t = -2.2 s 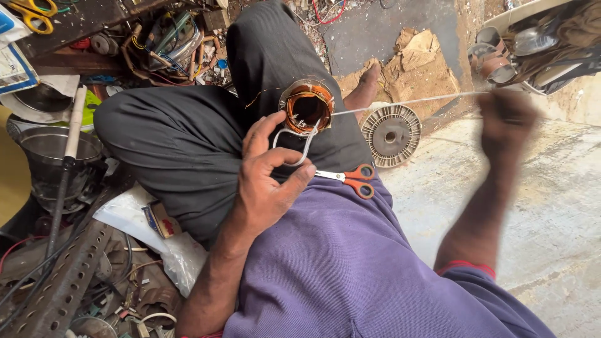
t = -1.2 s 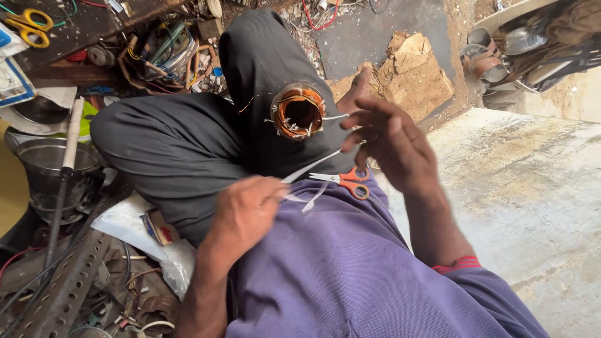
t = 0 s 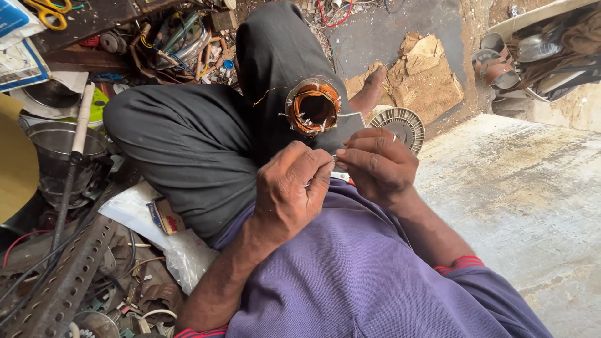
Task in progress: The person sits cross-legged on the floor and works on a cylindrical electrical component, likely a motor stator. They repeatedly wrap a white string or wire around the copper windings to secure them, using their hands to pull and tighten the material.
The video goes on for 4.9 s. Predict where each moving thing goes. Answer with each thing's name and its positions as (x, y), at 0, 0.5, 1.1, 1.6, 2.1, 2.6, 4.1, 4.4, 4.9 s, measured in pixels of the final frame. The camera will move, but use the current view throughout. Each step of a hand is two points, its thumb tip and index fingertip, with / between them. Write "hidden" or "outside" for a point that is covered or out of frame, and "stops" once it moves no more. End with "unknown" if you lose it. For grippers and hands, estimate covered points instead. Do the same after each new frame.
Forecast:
white string: (336, 157) (341, 147) (332, 148) (342, 116) (266, 161) (266, 160) (322, 138) (340, 140) (385, 104)
left hand: (331, 162)/(326, 158) (316, 165)/(322, 150) (303, 147)/(304, 134) (300, 118)/(294, 133) (306, 113)/(301, 131) (312, 114)/(307, 129) (320, 178)/(324, 173) (342, 185)/(354, 169) (351, 190)/(363, 134)
right hand: (336, 161)/(343, 152) (353, 157)/(356, 139) (352, 142)/(359, 141) (320, 149)/(340, 88) (323, 139)/(339, 89) (322, 141)/(339, 89) (546, 118)/(564, 113) (370, 127)/(376, 103) (468, 93)/(467, 92)

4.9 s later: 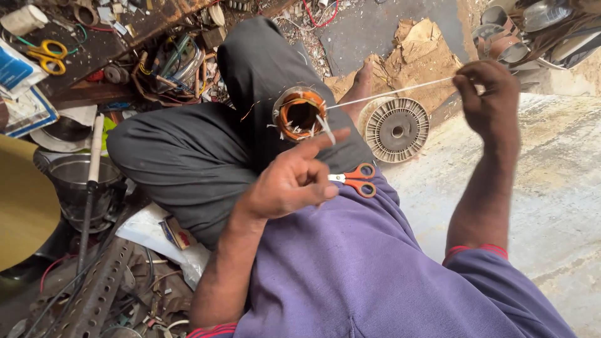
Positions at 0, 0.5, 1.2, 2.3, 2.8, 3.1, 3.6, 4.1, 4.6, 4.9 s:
motor stator with copper windings: (300, 114) (299, 114) (306, 126) (303, 102) (302, 102) (307, 102) (308, 100) (293, 110) stops
white string: (366, 99) (359, 106) (357, 130) (315, 126) (321, 128) (328, 130) (354, 143) (322, 130) (292, 174) (262, 188)
left hand: (331, 188)/(341, 132) (309, 151)/(289, 118) (299, 148)/(301, 87) (308, 135)/(305, 128) (311, 126)/(304, 122) (312, 124)/(306, 118) (311, 127)/(312, 117) (304, 151)/(299, 134) (226, 202)/(232, 195) (104, 219)/(108, 212)
right hand: (456, 77)/(455, 76) (470, 93)/(482, 85) (375, 125)/(374, 130) (318, 118)/(329, 123) (324, 130)/(328, 121) (332, 128)/(326, 122) (335, 130)/(325, 125) (335, 137)/(329, 130) (368, 126)/(359, 120) (373, 129)/(366, 126)

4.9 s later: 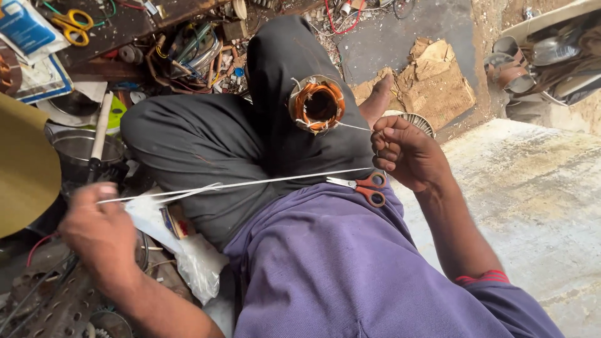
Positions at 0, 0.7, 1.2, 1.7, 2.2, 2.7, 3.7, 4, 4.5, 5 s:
white string: (272, 180) (313, 169) (275, 167) (256, 168) (235, 174) (249, 170) (250, 168) (247, 170) (249, 169) (247, 160)
left hand: (107, 197)/(111, 191) (305, 232)/(298, 234) (225, 187)/(229, 180) (304, 163)/(307, 149) (285, 114)/(283, 108) (300, 113)/(299, 116) (311, 112)/(303, 131) (305, 110)/(300, 128) (313, 115)/(304, 127) (320, 115)/(310, 131)
right hand: (389, 132)/(382, 128) (308, 230)/(300, 187) (344, 160)/(344, 155) (333, 158)/(331, 159) (344, 141)/(347, 132) (342, 144)/(347, 136) (343, 151)/(345, 144) (344, 151)/(347, 144) (342, 152)/(347, 145) (342, 134)/(350, 117)

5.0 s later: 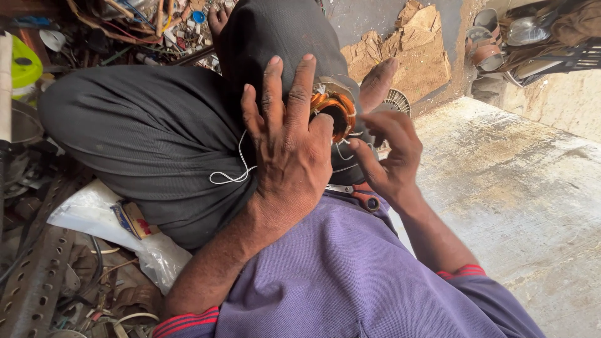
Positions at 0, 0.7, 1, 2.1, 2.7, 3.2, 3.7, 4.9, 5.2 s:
white string: (237, 176) (353, 158) (349, 154) (331, 134) (327, 148) (324, 150) (328, 152) (361, 169) (358, 165)
left hand: (330, 125)/(315, 142) (336, 122)/(323, 134) (340, 121)/(324, 130) (315, 178)/(297, 179) (322, 174)/(306, 171) (327, 176)/(311, 172) (328, 176)/(312, 172) (325, 178)/(309, 174) (323, 175)/(306, 172)
right hand: (349, 144)/(360, 125) (376, 138)/(377, 138) (356, 132)/(358, 127) (359, 137)/(375, 126) (355, 144)/(369, 140) (351, 136)/(363, 135) (350, 137)/(364, 134) (423, 34)/(418, 35) (395, 31)/outside

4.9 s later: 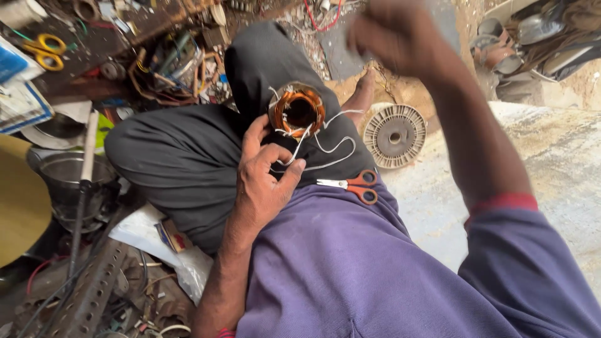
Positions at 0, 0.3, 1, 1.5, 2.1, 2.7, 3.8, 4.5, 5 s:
white string: (333, 150) (331, 147) (330, 143) (331, 142) (312, 130) (309, 116) (295, 114) (372, 128) (330, 130)
left hand: (303, 163)/(288, 161) (301, 161)/(286, 160) (299, 164)/(287, 165) (298, 168)/(287, 169) (307, 150)/(309, 139) (311, 138)/(302, 128) (311, 132)/(311, 123) (310, 131)/(308, 127) (311, 132)/(306, 127)
right hand: (360, 32)/(358, 35) (339, 37)/(337, 13) (406, 96)/(409, 86) (397, 105)/(401, 97) (330, 161)/(327, 134) (338, 141)/(337, 138) (308, 119)/(300, 107) (426, 151)/(427, 146) (342, 132)/(337, 118)

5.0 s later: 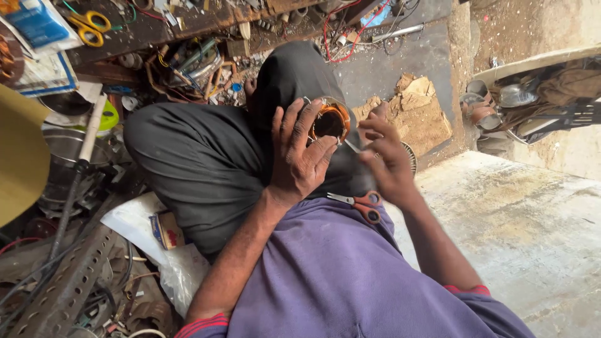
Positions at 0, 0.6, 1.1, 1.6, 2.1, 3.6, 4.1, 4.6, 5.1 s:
motor stator with copper windings: (328, 122) (340, 132) (343, 136) (339, 123) (333, 119) (337, 121) (330, 124) stops
white string: (352, 146) (330, 152) (336, 149) (343, 145) (336, 144) (360, 139) (368, 138) (367, 192) (274, 191)
left hand: (335, 145)/(332, 139) (329, 145)/(334, 110) (336, 153)/(342, 112) (340, 146)/(340, 138) (334, 142)/(330, 133) (348, 144)/(339, 131) (326, 151)/(316, 134) (359, 234)/(361, 224) (130, 201)/(130, 203)
right hand: (363, 151)/(360, 137) (339, 140)/(351, 141) (357, 144)/(359, 153) (354, 128)/(353, 141) (348, 132)/(354, 142) (348, 149)/(363, 142) (352, 143)/(365, 132) (378, 137)/(375, 128) (353, 159)/(350, 147)

